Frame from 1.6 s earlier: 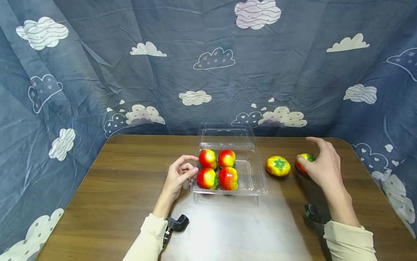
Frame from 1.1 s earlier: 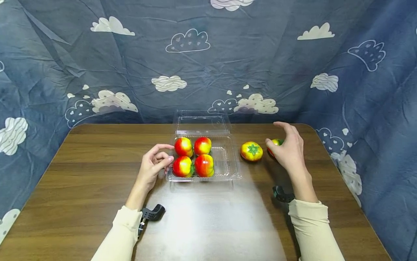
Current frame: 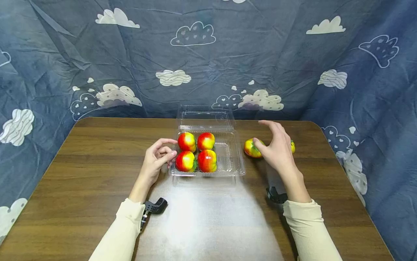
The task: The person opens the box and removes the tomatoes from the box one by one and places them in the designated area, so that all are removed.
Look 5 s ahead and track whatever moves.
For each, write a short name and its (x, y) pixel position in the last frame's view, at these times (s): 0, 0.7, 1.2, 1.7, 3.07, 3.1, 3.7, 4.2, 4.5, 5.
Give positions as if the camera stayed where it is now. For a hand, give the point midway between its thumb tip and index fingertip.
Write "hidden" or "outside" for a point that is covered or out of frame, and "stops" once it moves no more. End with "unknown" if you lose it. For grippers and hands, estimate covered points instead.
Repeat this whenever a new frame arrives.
right hand: (263, 130) (259, 132) (257, 132) (254, 133) (242, 139) (242, 139) (235, 141) (229, 144) (226, 147) (223, 150)

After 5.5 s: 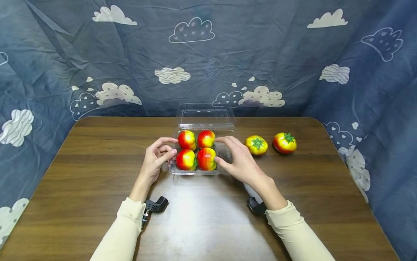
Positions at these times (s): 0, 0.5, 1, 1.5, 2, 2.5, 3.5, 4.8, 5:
red and yellow tomato: (207, 159) (207, 159) (207, 159) (208, 157) (212, 155) (214, 155) (255, 130) (311, 130) (313, 132)
red and yellow tomato: (206, 139) (206, 139) (206, 139) (209, 139) (212, 139) (222, 139) (211, 147) stops
right hand: (221, 149) (217, 153) (216, 156) (217, 155) (220, 152) (221, 152) (262, 127) (315, 124) (317, 126)

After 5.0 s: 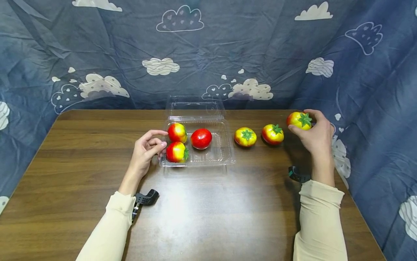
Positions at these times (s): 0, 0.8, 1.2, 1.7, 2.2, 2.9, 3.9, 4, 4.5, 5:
red and yellow tomato: (299, 123) (296, 131) (296, 132) (299, 136) stops
right hand: (303, 118) (299, 127) (299, 128) (303, 121) (297, 115) (271, 116) (256, 120) (255, 122) (242, 127) (229, 132)

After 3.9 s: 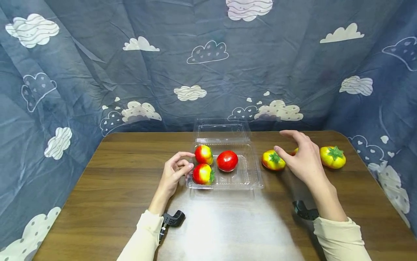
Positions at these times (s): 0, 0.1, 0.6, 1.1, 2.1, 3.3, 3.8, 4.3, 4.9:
red and yellow tomato: (227, 161) (227, 161) (227, 161) (227, 161) (227, 161) (230, 168) (230, 165) (234, 161) (244, 159)
right hand: (283, 140) (282, 142) (268, 146) (254, 151) (235, 160) (232, 165) (234, 162) (239, 160) (248, 159)

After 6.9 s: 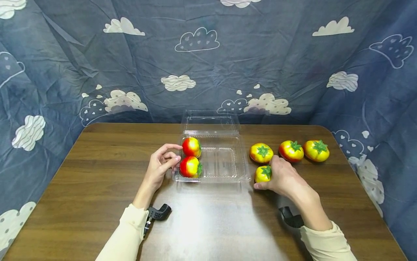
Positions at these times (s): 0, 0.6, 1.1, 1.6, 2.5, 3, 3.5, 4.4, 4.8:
red and yellow tomato: (190, 167) (190, 167) (190, 167) (190, 167) (190, 167) (190, 167) (190, 165) (202, 165) (209, 164)
right hand: (268, 175) (272, 171) (263, 157) (246, 154) (209, 155) (203, 160) (199, 164) (205, 164) (210, 162)

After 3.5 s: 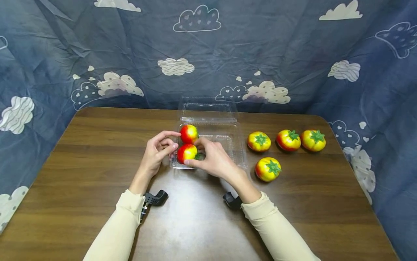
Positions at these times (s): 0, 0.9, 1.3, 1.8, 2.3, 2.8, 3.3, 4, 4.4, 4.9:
red and yellow tomato: (188, 154) (200, 154) (207, 153) (230, 148) (258, 147) (286, 153) (303, 159) (295, 164) stops
right hand: (196, 153) (203, 153) (208, 151) (232, 144) (259, 144) (286, 149) (303, 156) (299, 161) (300, 160) (301, 152)

